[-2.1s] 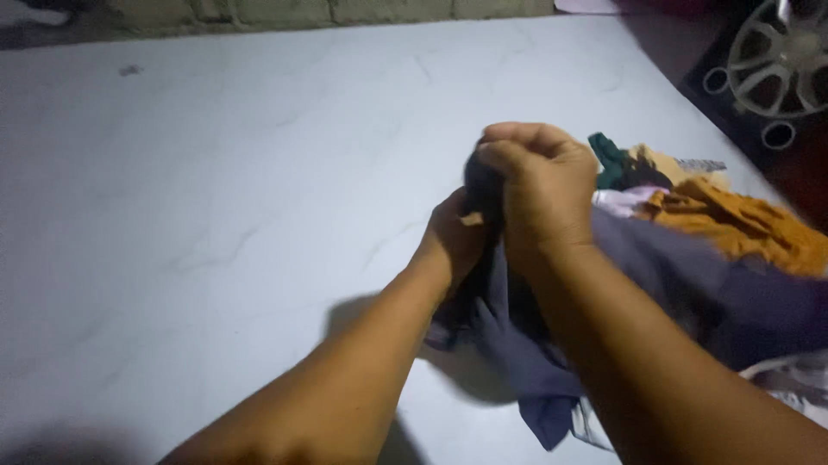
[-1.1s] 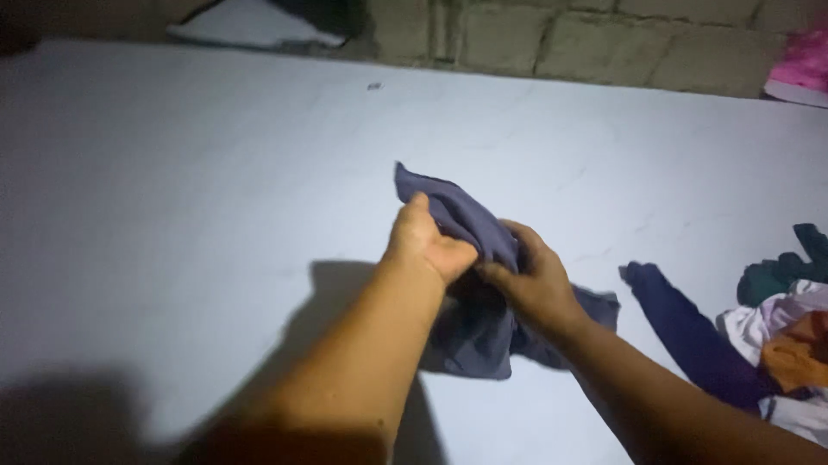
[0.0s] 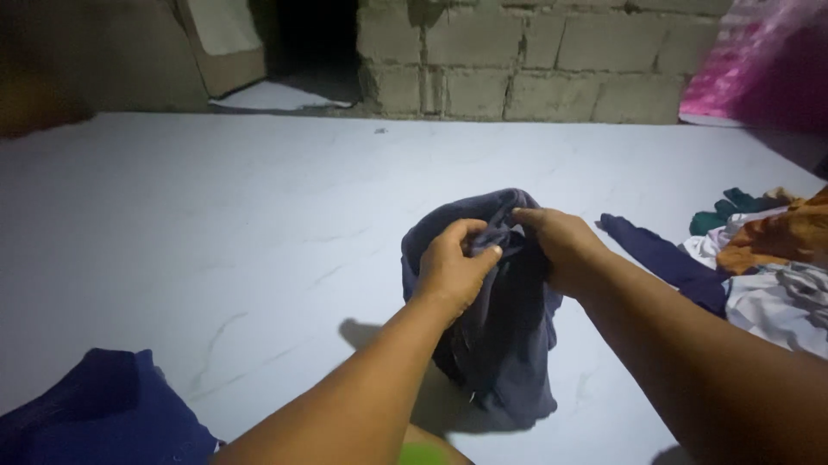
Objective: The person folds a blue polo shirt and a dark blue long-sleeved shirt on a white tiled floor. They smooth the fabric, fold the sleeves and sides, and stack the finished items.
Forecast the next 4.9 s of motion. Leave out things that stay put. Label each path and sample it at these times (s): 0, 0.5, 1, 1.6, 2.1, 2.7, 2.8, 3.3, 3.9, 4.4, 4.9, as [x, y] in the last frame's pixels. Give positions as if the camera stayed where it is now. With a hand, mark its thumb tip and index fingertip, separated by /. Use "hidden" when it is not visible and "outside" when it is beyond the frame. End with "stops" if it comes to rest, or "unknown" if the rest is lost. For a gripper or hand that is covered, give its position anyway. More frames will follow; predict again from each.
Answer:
navy polo shirt with white-striped collar: [498, 310] [456, 333] [433, 351] [448, 360] [448, 318] [452, 314] [450, 316] [410, 332] [447, 306] [450, 315] [392, 311]
left hand: [497, 246]/[482, 226] [406, 231]/[412, 245] [397, 226]/[401, 239] [403, 213]/[407, 227] [279, 207]/[296, 222] [388, 291]/[399, 297] [365, 259]/[385, 268] [353, 211]/[392, 223] [284, 259]/[269, 267] [356, 283]/[344, 296] [330, 213]/[351, 206]
right hand: [522, 212]/[511, 225] [483, 187]/[448, 222] [445, 240]/[430, 243] [453, 245]/[448, 251] [524, 230]/[512, 243] [526, 189]/[502, 203] [542, 210]/[539, 218] [434, 273]/[440, 278] [516, 210]/[483, 213] [580, 207]/[561, 215] [473, 267]/[485, 253]

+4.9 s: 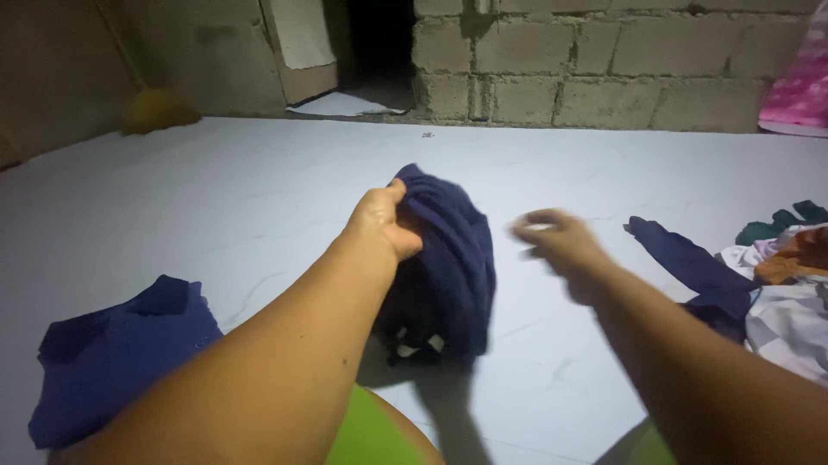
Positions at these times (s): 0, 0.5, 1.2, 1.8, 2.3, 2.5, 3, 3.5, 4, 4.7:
navy polo shirt with white-striped collar: [442, 265] [473, 274] [496, 296] [502, 294] [498, 296] [462, 315] [482, 283] [494, 284] [481, 307] [476, 296]
left hand: [399, 180]/[415, 177] [366, 206]/[383, 205] [426, 237]/[426, 250] [462, 278]/[448, 270] [413, 177]/[433, 179] [434, 153]/[443, 171] [339, 206]/[337, 206] [476, 233]/[462, 237] [433, 153]/[447, 183] [401, 168]/[409, 178]
right hand: [513, 228]/[525, 224] [558, 191]/[551, 196] [577, 146]/[565, 162] [556, 155]/[541, 162] [637, 214]/[628, 215] [514, 219]/[517, 215] [622, 209]/[604, 212] [561, 156]/[548, 165] [520, 212]/[527, 200] [536, 188]/[507, 204]

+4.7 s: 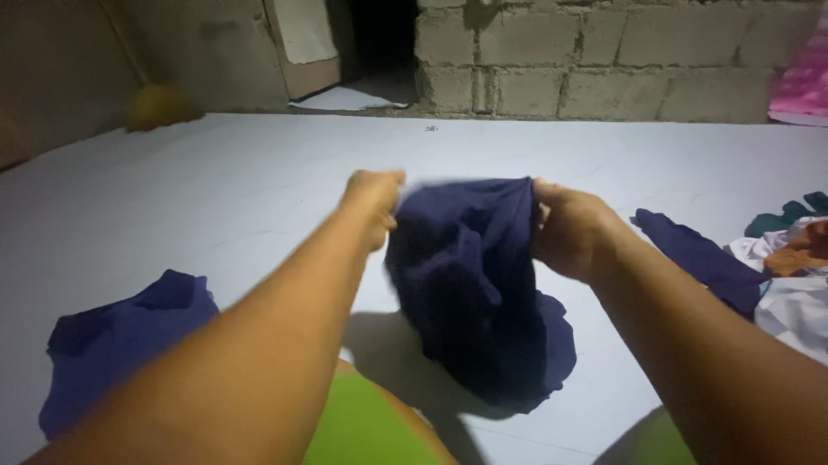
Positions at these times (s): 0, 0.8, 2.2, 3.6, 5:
navy polo shirt with white-striped collar: [479, 291] [491, 296] [474, 311] [490, 282] [515, 286]
left hand: [402, 164]/[410, 173] [421, 185]/[448, 188] [471, 150]/[452, 162] [432, 261]/[435, 230] [492, 254]/[465, 239]
right hand: [538, 182]/[508, 198] [528, 190]/[547, 194] [473, 223]/[489, 218] [565, 167]/[514, 180] [566, 160]/[532, 174]

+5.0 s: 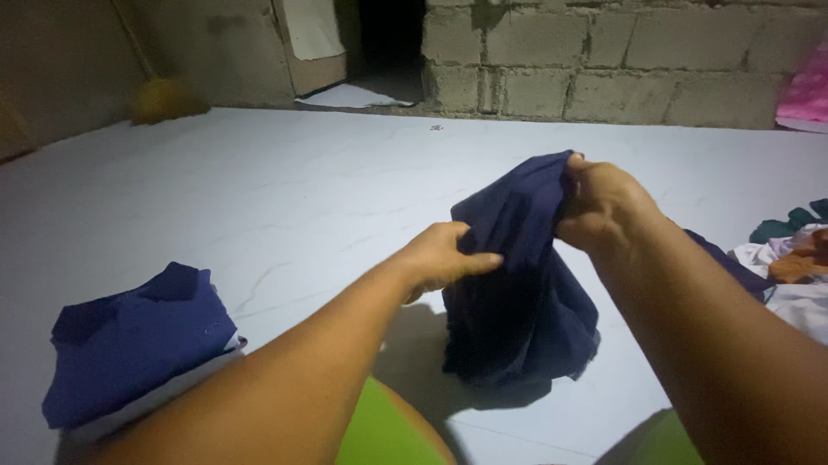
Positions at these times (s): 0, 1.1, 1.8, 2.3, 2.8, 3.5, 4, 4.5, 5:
navy polo shirt with white-striped collar: [520, 284] [479, 291] [486, 302] [481, 298] [471, 291] [484, 311] [490, 297] [500, 300] [483, 289]
left hand: [498, 251]/[470, 236] [469, 131]/[477, 145] [476, 152]/[488, 172] [438, 156]/[446, 180] [407, 134]/[433, 155] [476, 120]/[469, 159] [467, 166]/[457, 188] [479, 168]/[469, 203] [438, 138]/[468, 150]
right hand: [574, 158]/[539, 172] [513, 184]/[508, 189] [547, 173]/[530, 186] [545, 184]/[531, 199] [518, 210]/[522, 205] [501, 191]/[496, 199] [562, 167]/[541, 182] [578, 141]/[550, 161] [577, 162]/[566, 177]

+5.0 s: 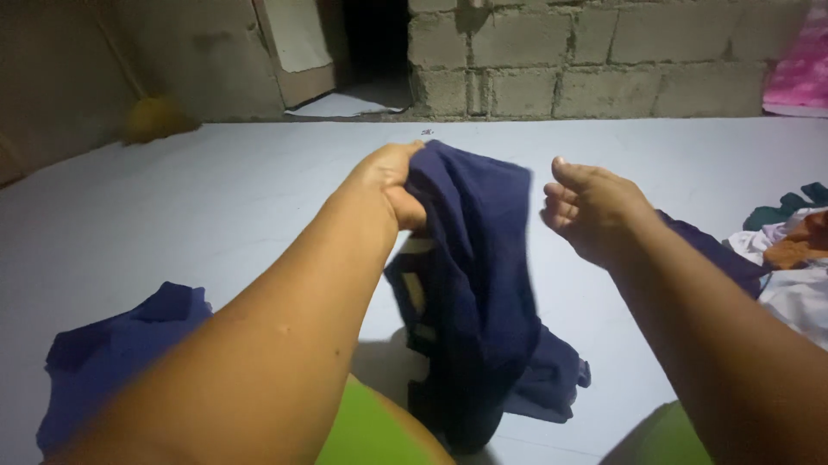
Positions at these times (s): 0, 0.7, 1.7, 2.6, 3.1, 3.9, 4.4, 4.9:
navy polo shirt with white-striped collar: [479, 291] [481, 280] [485, 290] [470, 302] [489, 298] [478, 292] [503, 274] [474, 289]
left hand: [427, 142]/[457, 153] [372, 134]/[397, 154] [457, 143]/[463, 158] [449, 142]/[477, 160] [453, 218]/[435, 195] [488, 144]/[487, 146] [440, 311]/[446, 291] [403, 166]/[417, 180]
right hand: [565, 160]/[555, 175] [569, 157]/[550, 175] [551, 177]/[545, 189] [480, 191]/[472, 206] [557, 160]/[542, 171] [525, 185]/[540, 165] [573, 131]/[570, 141] [613, 218]/[642, 207]

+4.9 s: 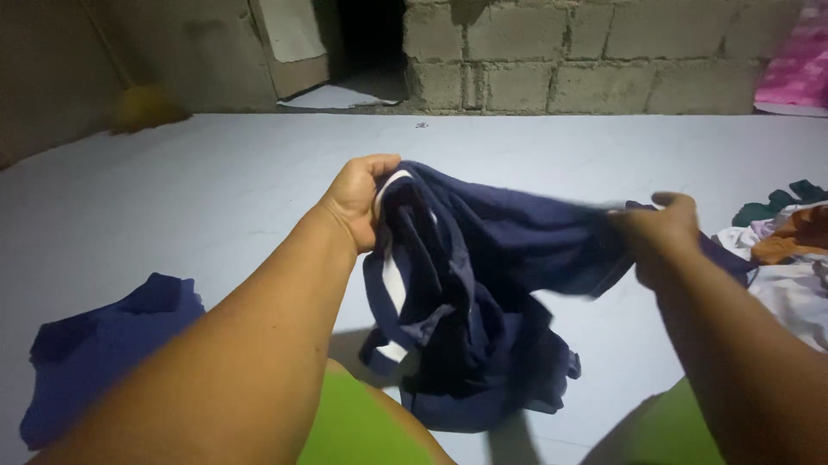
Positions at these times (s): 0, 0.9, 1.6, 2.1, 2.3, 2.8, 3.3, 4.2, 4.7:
navy polo shirt with white-striped collar: [472, 284] [473, 297] [476, 303] [476, 298] [474, 299] [519, 290] [510, 292] [539, 278] [521, 275]
left hand: [401, 160]/[415, 174] [420, 174]/[428, 188] [395, 145]/[400, 147] [398, 133]/[409, 134] [406, 139]/[410, 142] [422, 259]/[438, 239] [441, 146]/[442, 151] [502, 256]/[505, 242] [452, 197]/[435, 197]
right hand: [611, 213]/[640, 202] [538, 177]/[534, 180] [506, 223]/[505, 217] [464, 222]/[466, 202] [496, 201]/[498, 197] [593, 133]/[580, 138] [573, 178]/[565, 189] [598, 123]/[595, 131] [612, 145]/[572, 157]

